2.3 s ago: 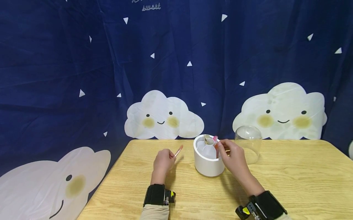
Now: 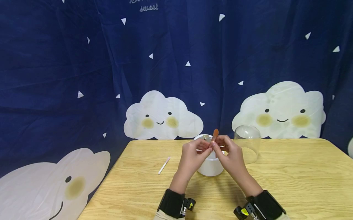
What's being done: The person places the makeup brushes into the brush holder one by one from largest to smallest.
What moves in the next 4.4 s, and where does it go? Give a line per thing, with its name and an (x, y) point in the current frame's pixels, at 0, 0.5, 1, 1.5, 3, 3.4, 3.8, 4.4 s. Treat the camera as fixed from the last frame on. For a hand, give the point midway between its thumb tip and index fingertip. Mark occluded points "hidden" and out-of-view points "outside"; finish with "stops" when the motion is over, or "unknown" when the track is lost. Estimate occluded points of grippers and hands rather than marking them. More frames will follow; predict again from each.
orange-bristled makeup brush: (213, 141) (215, 142) (222, 138) (222, 141) (216, 149) stops
left hand: (213, 147) (209, 145) (197, 144) (196, 148) (197, 148) (197, 148) (197, 148) (193, 147)
right hand: (214, 142) (217, 141) (225, 137) (225, 139) (218, 149) stops

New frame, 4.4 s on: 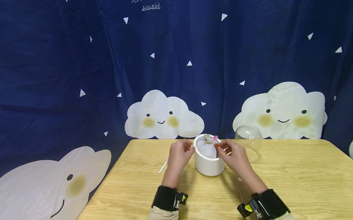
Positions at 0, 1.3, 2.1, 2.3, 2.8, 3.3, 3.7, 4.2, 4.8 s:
thin white and pink makeup brush: (164, 165) (165, 164) (169, 154) (172, 146) (184, 135) (200, 136) (211, 138) (216, 140) (222, 138)
left hand: (194, 146) (163, 168) (167, 159) (171, 151) (186, 141) (202, 141) (211, 145) (215, 148) (200, 139)
right hand: (221, 147) (220, 147) (221, 148) (221, 148) (221, 147) (223, 143) (218, 141) (217, 143) (223, 140)

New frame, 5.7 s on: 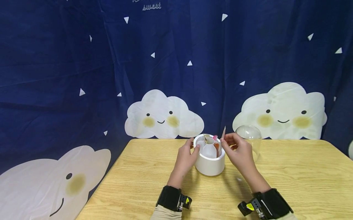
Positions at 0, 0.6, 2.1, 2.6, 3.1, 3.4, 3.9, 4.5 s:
thin white and pink makeup brush: (222, 140) (222, 140) (221, 140) (219, 143) (218, 144) stops
right hand: (224, 140) (224, 140) (223, 142) (220, 144) (219, 146) stops

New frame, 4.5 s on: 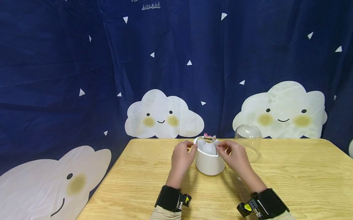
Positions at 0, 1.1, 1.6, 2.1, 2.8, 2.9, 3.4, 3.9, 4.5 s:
right hand: (220, 148) (221, 150) (222, 147) (220, 148) (230, 141) (233, 139) (249, 125) (246, 129) (242, 130)

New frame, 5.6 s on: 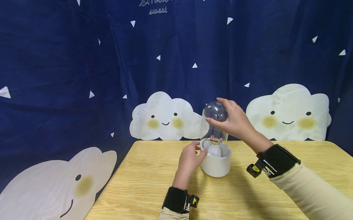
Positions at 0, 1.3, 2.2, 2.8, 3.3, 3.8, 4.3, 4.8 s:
clear dome lid: (215, 123) (215, 131) (215, 135) stops
left hand: (204, 147) (206, 149) (206, 149) (206, 149) (204, 148) (199, 144) (199, 139) (202, 148)
right hand: (215, 110) (213, 116) (213, 123) (212, 126) (212, 124) (217, 123) (222, 127) (221, 137)

